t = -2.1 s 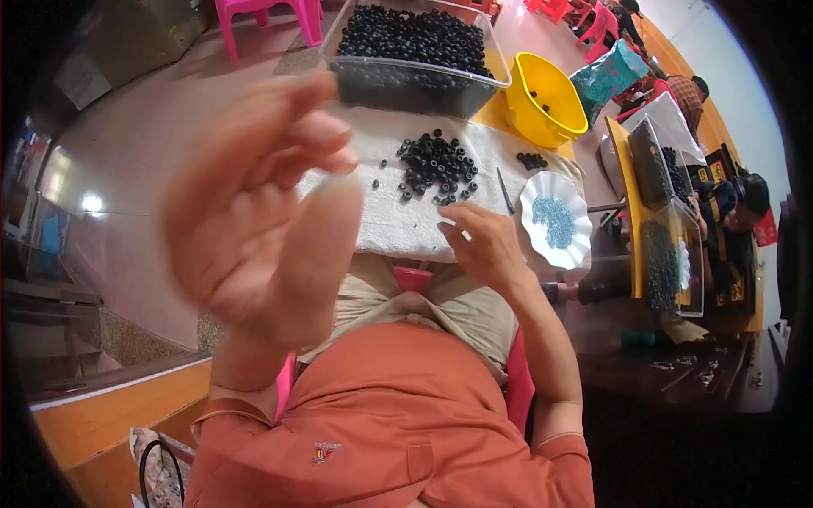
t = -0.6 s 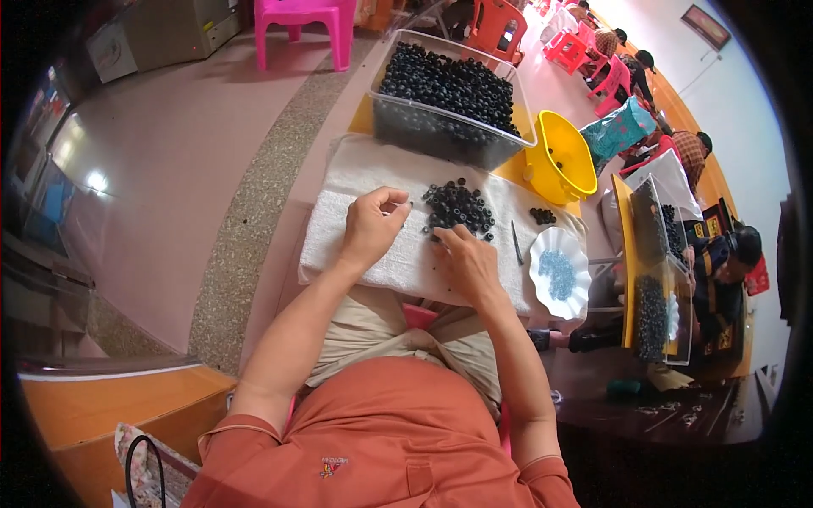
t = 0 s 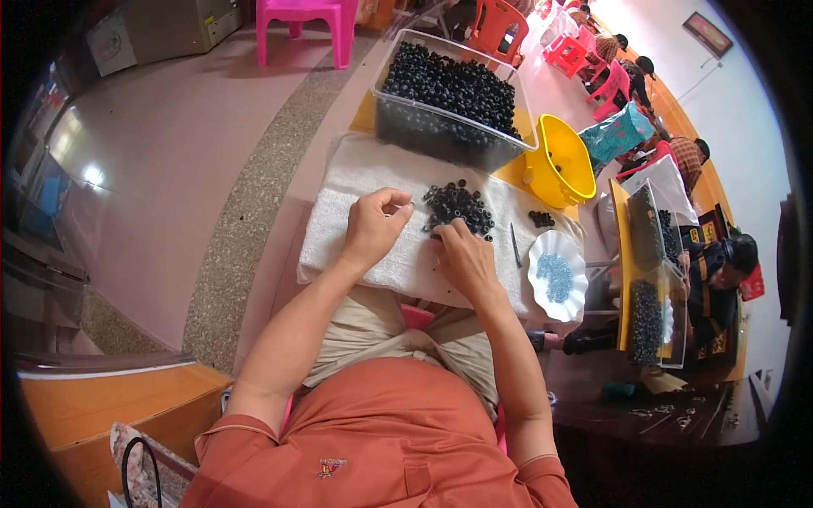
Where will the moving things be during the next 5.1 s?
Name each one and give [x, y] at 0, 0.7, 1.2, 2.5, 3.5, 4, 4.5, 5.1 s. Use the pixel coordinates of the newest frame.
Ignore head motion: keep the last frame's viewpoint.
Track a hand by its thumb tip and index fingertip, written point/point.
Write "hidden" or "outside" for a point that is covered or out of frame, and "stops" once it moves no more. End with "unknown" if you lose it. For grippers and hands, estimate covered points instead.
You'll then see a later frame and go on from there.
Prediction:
small black plastic ring: hidden [448, 249] [454, 254] [462, 259] [460, 263] [461, 267] stops
left hand: [410, 208]/[407, 199] [443, 245]/[445, 240] [449, 244]/[452, 241] [456, 249]/[456, 252] [456, 255]/[456, 253] unknown
right hand: [439, 244]/[439, 232] [444, 257]/[449, 248] [447, 266]/[453, 247] [455, 270]/[466, 255] [475, 289]/[483, 276] [558, 307]/[562, 294] [539, 315]/[549, 297] [537, 310]/[546, 292]

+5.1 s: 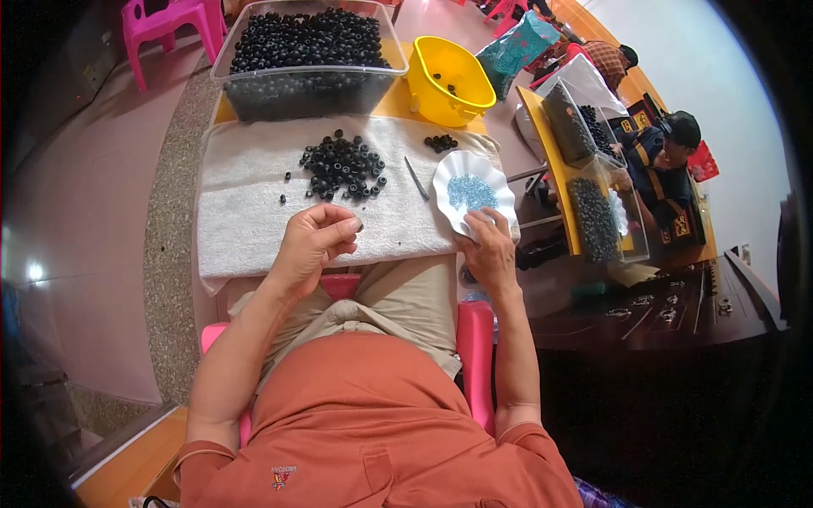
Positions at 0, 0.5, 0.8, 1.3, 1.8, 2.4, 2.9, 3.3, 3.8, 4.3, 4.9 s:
small black plastic ring: [360, 227] [360, 229] [360, 229] [362, 230] [361, 230] [363, 228] [363, 231] [373, 235] [453, 229] [463, 221] [466, 218]
left hand: [353, 221]/[351, 220] [355, 222]/[353, 222] [356, 223]/[353, 222] [357, 223]/[355, 222] [357, 224]/[354, 223] [356, 223]/[355, 222] [357, 225]/[354, 224] [367, 232]/[370, 228] [451, 224]/[452, 229] [462, 217]/[461, 223] [465, 213]/[464, 221]
right hand: [465, 240]/[468, 219] [461, 235]/[465, 213] [455, 236]/[461, 212] [450, 235]/[458, 210] [455, 233]/[462, 224] [454, 231]/[459, 232] [468, 226]/[469, 217] [480, 216]/[480, 207] [465, 225]/[465, 214] stops

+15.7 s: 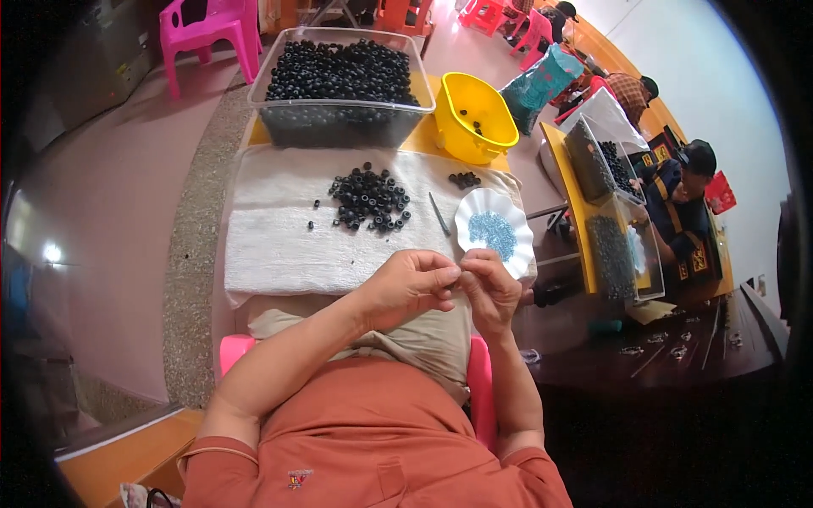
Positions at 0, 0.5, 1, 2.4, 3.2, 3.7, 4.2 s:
small black plastic ring: [460, 271] [432, 282] [417, 281] [352, 270] [350, 268] [357, 273] [368, 282]
black plastic bead cap: [310, 225] [310, 225] [310, 225] hidden [365, 252] [371, 261] [368, 281]
left hand: [455, 269]/[458, 275] [426, 285]/[430, 279] [412, 286]/[410, 281] [349, 277]/[346, 269] [346, 274]/[342, 268] [355, 278]/[351, 271] [366, 289]/[363, 281]
right hand: [459, 274]/[459, 263] [440, 283]/[438, 278] [423, 296]/[416, 283] [334, 248]/[336, 239] [375, 258]/[372, 250] [382, 268]/[381, 259] [382, 283]/[381, 276]

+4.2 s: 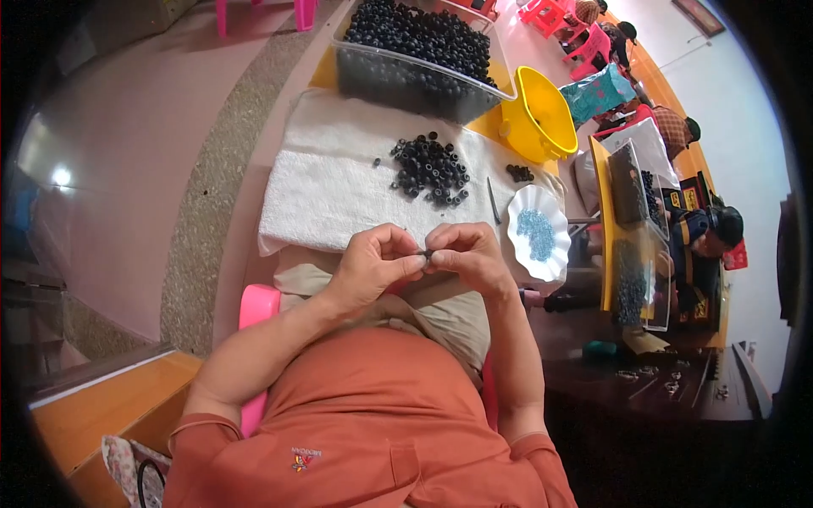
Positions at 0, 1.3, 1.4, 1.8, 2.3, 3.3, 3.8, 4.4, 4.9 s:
left hand: [419, 261]/[417, 252] [421, 259]/[409, 254] [422, 260]/[410, 255] [420, 259]/[410, 254] [417, 264]/[406, 261] stops
right hand: [435, 259]/[436, 251] [418, 273]/[428, 249] [418, 274]/[428, 249] [419, 272]/[426, 251] [416, 273]/[420, 257] [425, 275]/[438, 255] [483, 231]/[492, 217] [472, 179]/[474, 169] [440, 209]/[441, 192]

